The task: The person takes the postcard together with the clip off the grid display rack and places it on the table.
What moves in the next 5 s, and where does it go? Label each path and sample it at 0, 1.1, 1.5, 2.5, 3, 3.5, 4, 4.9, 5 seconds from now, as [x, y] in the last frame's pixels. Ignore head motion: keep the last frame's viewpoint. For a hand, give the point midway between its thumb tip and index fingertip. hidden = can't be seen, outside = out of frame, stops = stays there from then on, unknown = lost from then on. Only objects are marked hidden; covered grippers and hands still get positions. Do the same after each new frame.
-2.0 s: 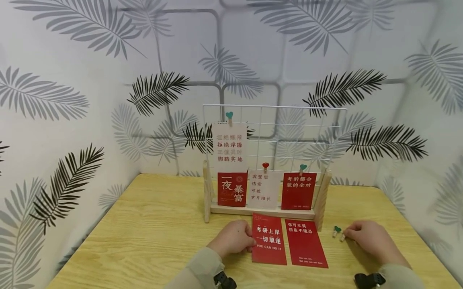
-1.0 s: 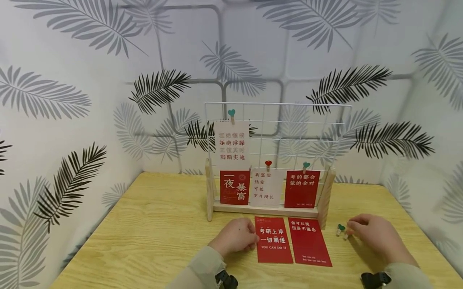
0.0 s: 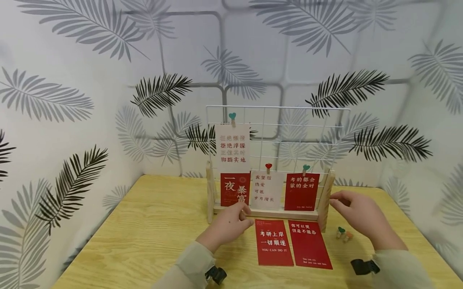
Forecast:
left hand: [252, 212] [232, 190] [224, 178] [218, 162] [220, 156] [223, 152] [222, 150] [219, 152] [219, 152]
right hand: [321, 195] [297, 176] [282, 163] [254, 140] [244, 123] [235, 121] stops

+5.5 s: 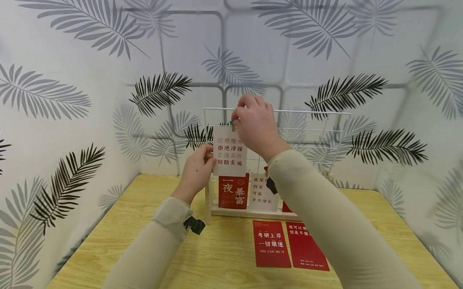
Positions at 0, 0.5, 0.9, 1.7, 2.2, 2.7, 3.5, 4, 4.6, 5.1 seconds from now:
white postcard with red and grey lettering: [230, 151] [229, 152] [228, 152] [229, 162] [232, 172] [232, 184] [234, 203] [234, 212] [234, 217] [232, 222]
teal heart clip: [233, 124] [233, 123] [232, 124] [243, 136] [256, 147] [275, 163] [301, 189] [316, 203] [332, 215] [336, 228]
left hand: [218, 152] [218, 153] [217, 153] [217, 163] [220, 172] [220, 183] [224, 201] [224, 208] [223, 213] [222, 217]
right hand: [235, 123] [236, 120] [236, 120] [246, 133] [257, 143] [275, 159] [299, 183] [311, 195] [325, 206] [329, 218]

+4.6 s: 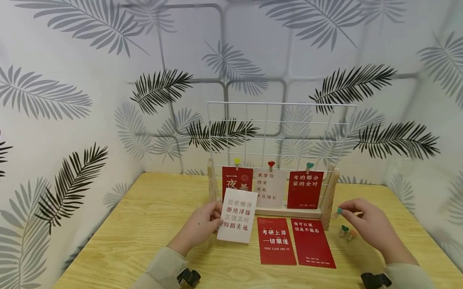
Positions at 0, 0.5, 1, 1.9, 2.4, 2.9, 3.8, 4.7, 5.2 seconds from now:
white postcard with red and grey lettering: [237, 215] [239, 220] [238, 226] [238, 236] stops
teal heart clip: [339, 212] [343, 225] [341, 235] [341, 242] stops
left hand: [226, 211] [225, 215] [225, 219] [224, 227] [226, 225] [228, 222] [235, 216] [244, 211] [253, 205]
right hand: [331, 203] [335, 215] [335, 224] [333, 230] [332, 228] [329, 224] [324, 205] [322, 186] [321, 174]

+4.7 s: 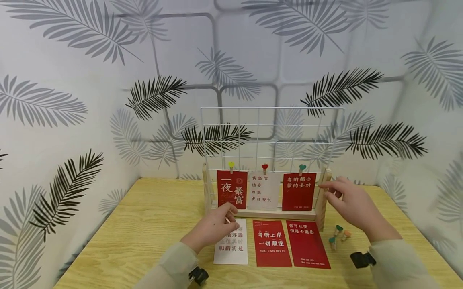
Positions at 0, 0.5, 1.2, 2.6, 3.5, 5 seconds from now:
left hand: [240, 213] [248, 208] [263, 200] [284, 193] [283, 190] [277, 189]
right hand: [315, 187] [313, 175] [304, 169] [297, 165] stops

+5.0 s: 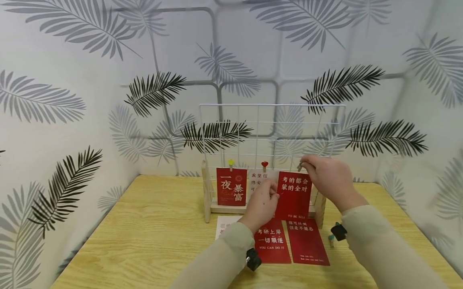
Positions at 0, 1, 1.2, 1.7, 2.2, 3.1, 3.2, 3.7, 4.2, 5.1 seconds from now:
red postcard reading 考的都会 蒙的全对: [293, 197] [277, 205] [273, 207] [257, 212] [237, 213] [199, 222] [195, 223] [188, 223] [188, 227] [188, 228]
teal heart clip: [300, 166] [305, 175] [306, 178] [318, 189] [328, 198] [351, 221] [353, 221] [355, 231] [352, 233] [351, 235]
left hand: [276, 187] [262, 193] [257, 195] [243, 199] [225, 200] [192, 210] [188, 211] [181, 213] stops
right hand: [297, 162] [302, 172] [304, 175] [314, 183] [323, 192] [340, 212] [343, 213] [347, 221] [345, 225] [344, 225]

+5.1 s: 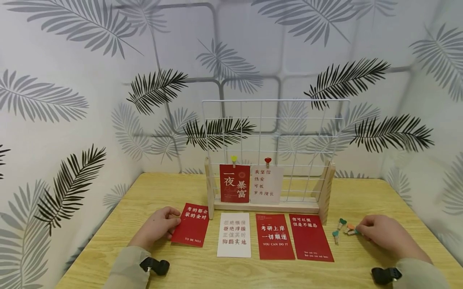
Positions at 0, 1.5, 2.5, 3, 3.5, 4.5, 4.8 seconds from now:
left hand: [186, 212] [197, 201] [218, 198] [229, 196] [241, 193] [251, 186] [252, 186]
right hand: [348, 222] [335, 205] [311, 193] [300, 187] [290, 181] [272, 163] [268, 161]

